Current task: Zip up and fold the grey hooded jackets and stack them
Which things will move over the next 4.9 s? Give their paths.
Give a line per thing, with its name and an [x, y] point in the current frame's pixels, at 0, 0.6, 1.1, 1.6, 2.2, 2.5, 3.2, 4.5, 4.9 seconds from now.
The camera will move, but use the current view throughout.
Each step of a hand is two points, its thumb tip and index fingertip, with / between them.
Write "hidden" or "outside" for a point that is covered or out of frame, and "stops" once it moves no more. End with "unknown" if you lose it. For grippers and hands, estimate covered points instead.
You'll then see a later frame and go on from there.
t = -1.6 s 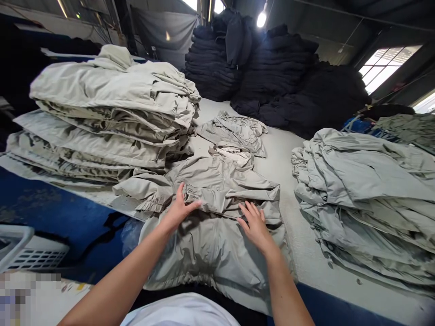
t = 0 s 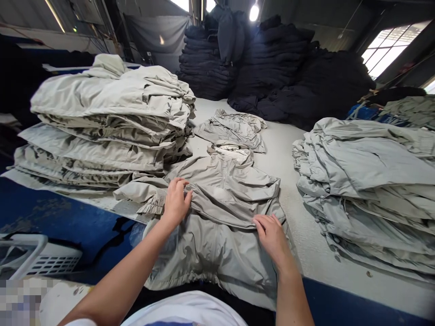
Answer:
grey hooded jacket: [217, 222] [221, 221] [215, 219] [219, 220] [222, 216] [225, 217] [224, 217] [218, 232] [219, 227]
left hand: [192, 190]/[192, 185] [218, 204]/[218, 186] [185, 203]/[188, 186] [139, 178]/[142, 178] [182, 203]/[190, 197] [206, 190]/[207, 179] [207, 195]/[205, 185] [203, 197]/[195, 203] [222, 176]/[225, 171]
right hand: [253, 219]/[248, 220] [235, 196]/[236, 184] [231, 198]/[232, 189] [226, 203]/[227, 188] [269, 200]/[274, 190] [254, 194]/[258, 183] [250, 199]/[252, 193] [245, 209]/[246, 213] [232, 174]/[230, 171]

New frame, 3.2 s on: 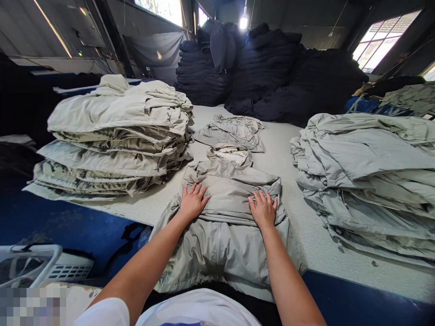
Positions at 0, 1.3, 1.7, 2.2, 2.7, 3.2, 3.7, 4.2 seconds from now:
grey hooded jacket: [228, 217] [222, 231] [224, 225] [224, 220] [223, 218] [222, 218] [222, 222] [220, 224]
left hand: [209, 196]/[207, 187] [205, 198]/[198, 205] [223, 177]/[225, 173] [220, 176]/[223, 175] [219, 187]/[218, 187] [219, 193]/[218, 192] [221, 181]/[219, 172] [205, 182]/[203, 170]
right hand: [251, 198]/[253, 193] [246, 207]/[248, 212] [232, 175]/[230, 173] [228, 180]/[226, 179] [226, 189]/[224, 188] [224, 194]/[224, 195] [232, 174]/[233, 177] [243, 186]/[246, 175]

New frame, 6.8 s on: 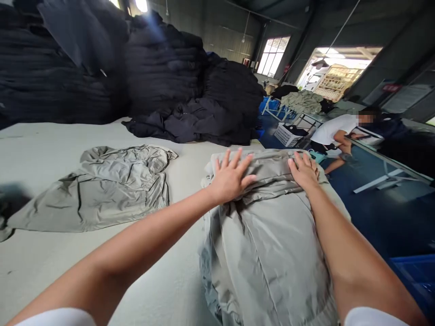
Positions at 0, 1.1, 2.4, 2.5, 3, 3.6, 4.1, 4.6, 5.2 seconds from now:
grey hooded jacket: [272, 226] outside stops
grey hooded jacket: [109, 188] [111, 182] [67, 318] outside outside outside outside outside outside
left hand: [250, 177]/[248, 157] [98, 215]/[102, 206] outside outside outside outside outside outside outside

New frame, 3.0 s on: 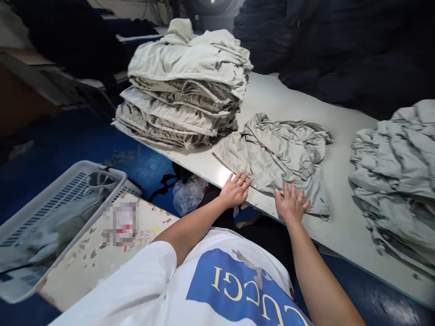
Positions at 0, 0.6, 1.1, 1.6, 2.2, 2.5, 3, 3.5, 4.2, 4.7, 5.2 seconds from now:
grey hooded jacket: [279, 163] [288, 159] [285, 164] [289, 170] [298, 175] [286, 188] [306, 164] [278, 183] [282, 184] [270, 179] [281, 158]
left hand: [247, 190]/[251, 180] [249, 193]/[253, 184] [228, 177]/[229, 168] [227, 190]/[226, 190] [262, 194]/[269, 177] [244, 170]/[243, 169] [245, 169]/[253, 163] [231, 162]/[230, 155] [261, 169]/[259, 167] [258, 149]/[253, 141] [266, 154]/[264, 149]
right hand: [277, 189]/[285, 183] [279, 193]/[286, 186] [286, 201]/[289, 194] [298, 217]/[294, 219] [281, 189]/[275, 189] [273, 183]/[270, 175] [370, 185]/[374, 183] [302, 198]/[304, 195] [283, 177]/[282, 180] [280, 159]/[284, 155] [276, 160]/[275, 155]

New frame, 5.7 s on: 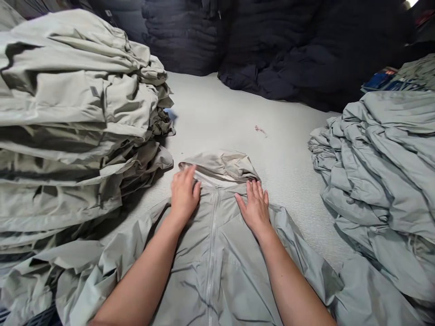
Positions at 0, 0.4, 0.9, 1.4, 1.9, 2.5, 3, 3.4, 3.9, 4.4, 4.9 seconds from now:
grey hooded jacket: [216, 246] [221, 247] [217, 247] [217, 247] [217, 248] [216, 253] stops
left hand: [201, 184]/[197, 168] [215, 195]/[209, 177] [215, 193]/[217, 186] [212, 191]/[217, 181] [214, 197]/[215, 189] [214, 207]/[216, 186] [230, 216]/[227, 219] [218, 196]/[219, 183] [212, 187]/[214, 190] stops
right hand: [237, 193]/[246, 181] [237, 184]/[244, 172] [224, 188]/[224, 185] [227, 186]/[224, 189] [215, 201]/[232, 207] [223, 209]/[221, 188] [236, 183]/[232, 184] [233, 181]/[228, 180] [233, 191]/[232, 180] [230, 201]/[221, 196] [228, 191]/[225, 194]

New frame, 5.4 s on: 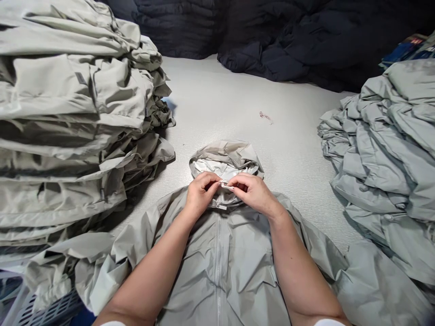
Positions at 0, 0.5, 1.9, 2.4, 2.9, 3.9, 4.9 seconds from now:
grey hooded jacket: [221, 246] [221, 247] [221, 246] [221, 234] [220, 237] [220, 247] [221, 245]
left hand: [220, 181]/[222, 183] [218, 181]/[221, 182] [224, 178]/[221, 183] [222, 176]/[223, 181] [222, 177]/[222, 181] [225, 185]/[225, 186] [221, 193]/[215, 194]
right hand: [233, 187]/[227, 189] [237, 191]/[231, 184] [220, 182]/[229, 187] unknown

